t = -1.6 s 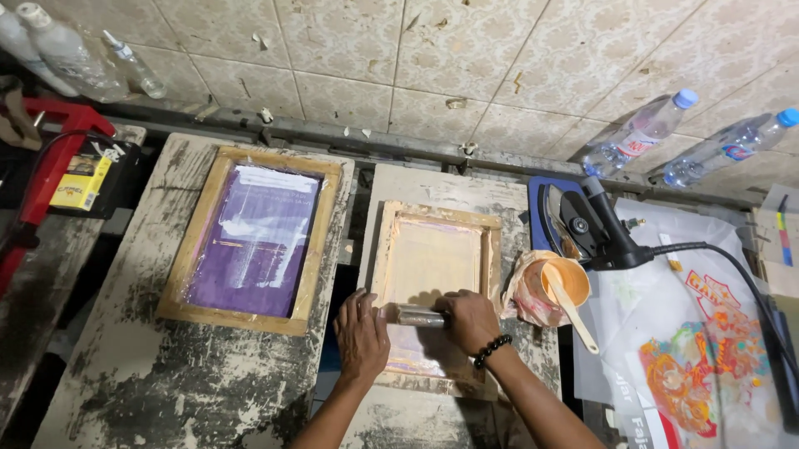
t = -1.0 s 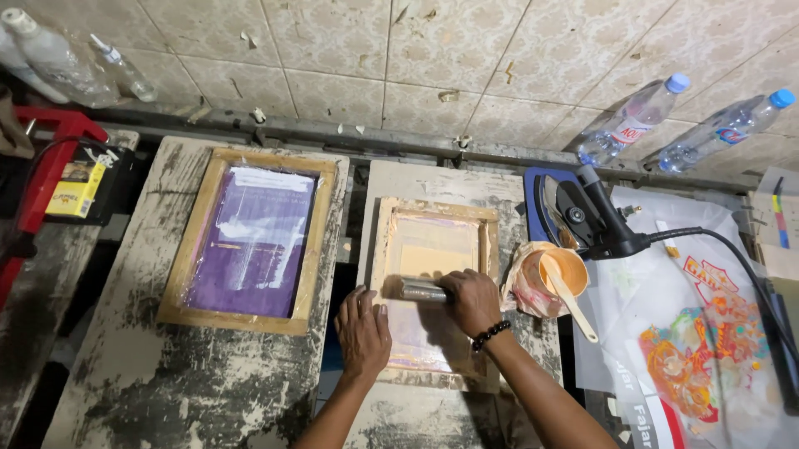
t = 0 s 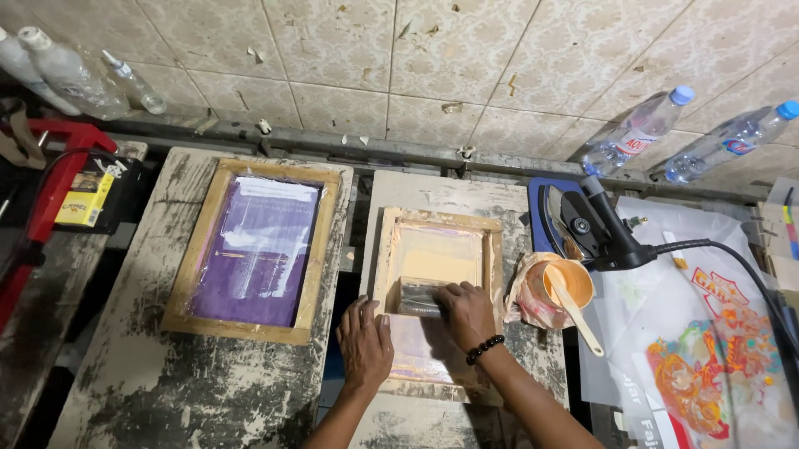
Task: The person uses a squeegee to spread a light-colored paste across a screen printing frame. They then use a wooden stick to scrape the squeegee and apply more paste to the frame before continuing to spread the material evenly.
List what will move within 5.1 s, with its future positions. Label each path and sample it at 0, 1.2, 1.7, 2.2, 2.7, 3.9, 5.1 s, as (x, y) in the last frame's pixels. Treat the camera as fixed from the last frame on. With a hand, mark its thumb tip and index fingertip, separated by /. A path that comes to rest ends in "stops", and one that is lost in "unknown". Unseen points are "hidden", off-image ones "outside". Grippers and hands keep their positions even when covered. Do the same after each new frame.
small ink-stained squeegee: (427, 298) (419, 296) (424, 253) (430, 274) (433, 268) (432, 307) (426, 277)
right hand: (443, 301)/(437, 289) (432, 300)/(428, 288) (443, 254)/(440, 254) (445, 275)/(441, 274) (453, 263)/(442, 261) (447, 299)/(443, 298) (442, 281)/(441, 283)

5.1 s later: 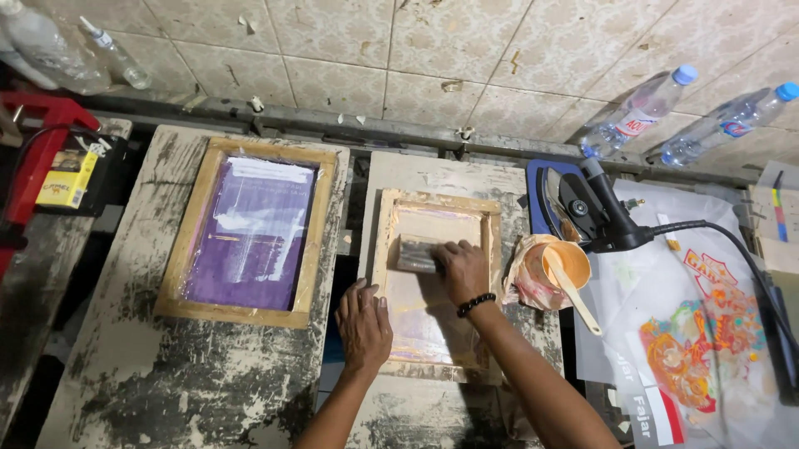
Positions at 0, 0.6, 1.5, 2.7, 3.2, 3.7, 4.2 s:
small ink-stained squeegee: (423, 257) (428, 239) (429, 297) (429, 241) (429, 231) (421, 302) (422, 286)
right hand: (439, 261)/(438, 262) (449, 239)/(445, 237) (448, 290)/(444, 292) (450, 254)/(444, 250) (450, 231)/(440, 230) (430, 294)/(430, 293) (433, 282)/(430, 274)

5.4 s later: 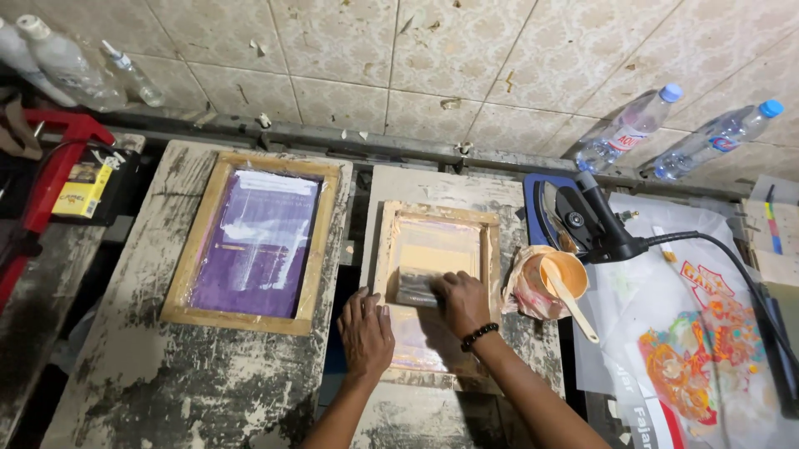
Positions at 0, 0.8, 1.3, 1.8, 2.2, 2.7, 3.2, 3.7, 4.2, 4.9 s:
small ink-stained squeegee: (423, 289) (424, 322) (427, 300) (428, 240) (430, 310) (428, 305) (439, 272) (431, 255) (433, 248) (432, 286)
right hand: (438, 291)/(436, 292) (441, 309)/(435, 312) (445, 298)/(435, 294) (445, 241)/(435, 228) (444, 302)/(439, 302) (448, 305)/(445, 306) (459, 275)/(457, 273) (448, 265)/(443, 265) (452, 263)/(447, 255) (451, 290)/(448, 288)

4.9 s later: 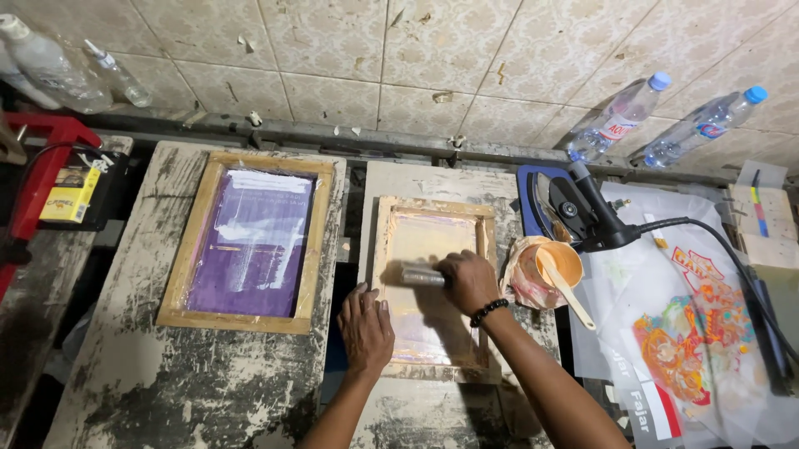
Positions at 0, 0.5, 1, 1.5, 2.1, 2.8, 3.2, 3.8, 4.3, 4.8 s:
small ink-stained squeegee: (427, 277) (430, 265) (426, 296) (424, 265) (418, 219) (420, 317) (422, 269) (433, 246) (434, 278) (437, 271)
right hand: (446, 280)/(443, 278) (450, 275)/(447, 267) (446, 298)/(444, 291) (438, 272)/(435, 270) (437, 216)/(419, 208) (434, 306)/(432, 306) (431, 272)/(429, 258) (452, 246)/(442, 243) (448, 279)/(444, 275) (458, 279)/(452, 269)

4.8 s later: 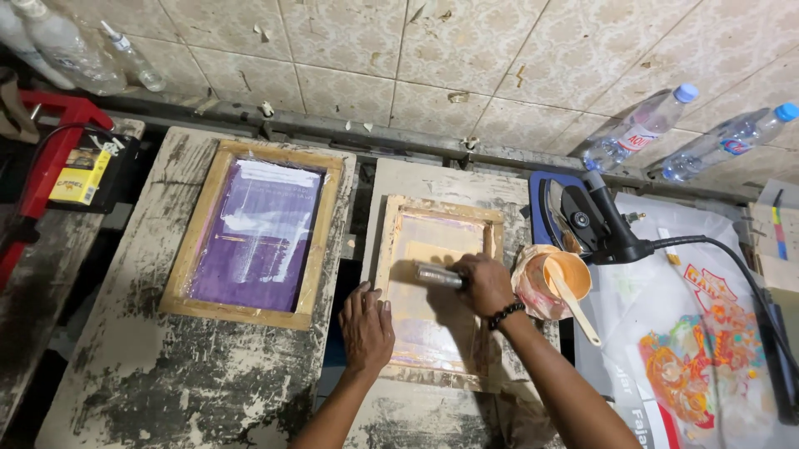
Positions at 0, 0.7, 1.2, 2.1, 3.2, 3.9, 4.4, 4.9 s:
small ink-stained squeegee: (442, 277) (425, 330) (429, 300) (435, 303) (424, 226) (429, 305) (437, 299) (434, 236)
right hand: (462, 286)/(457, 275) (437, 317)/(433, 316) (448, 296)/(436, 289) (457, 311)/(455, 308) (443, 234)/(440, 228) (448, 311)/(445, 307) (449, 296)/(448, 295) (444, 248)/(447, 239)

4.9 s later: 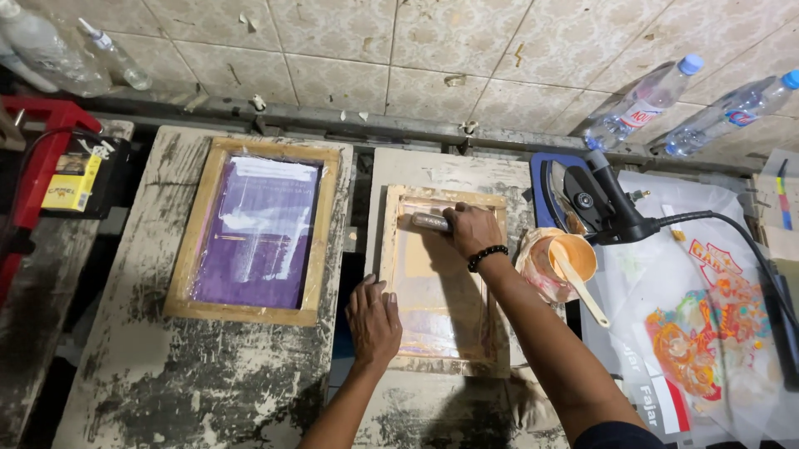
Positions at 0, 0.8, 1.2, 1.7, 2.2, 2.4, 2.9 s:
small ink-stained squeegee: (434, 223) (434, 234) (440, 262) (428, 254) (437, 241) (433, 270) (440, 219)
right hand: (446, 235)/(448, 225) (445, 249)/(445, 240) (448, 266)/(447, 257) (436, 261)/(445, 257) (447, 253)/(448, 246) (440, 275)/(441, 268) (450, 228)/(455, 220)

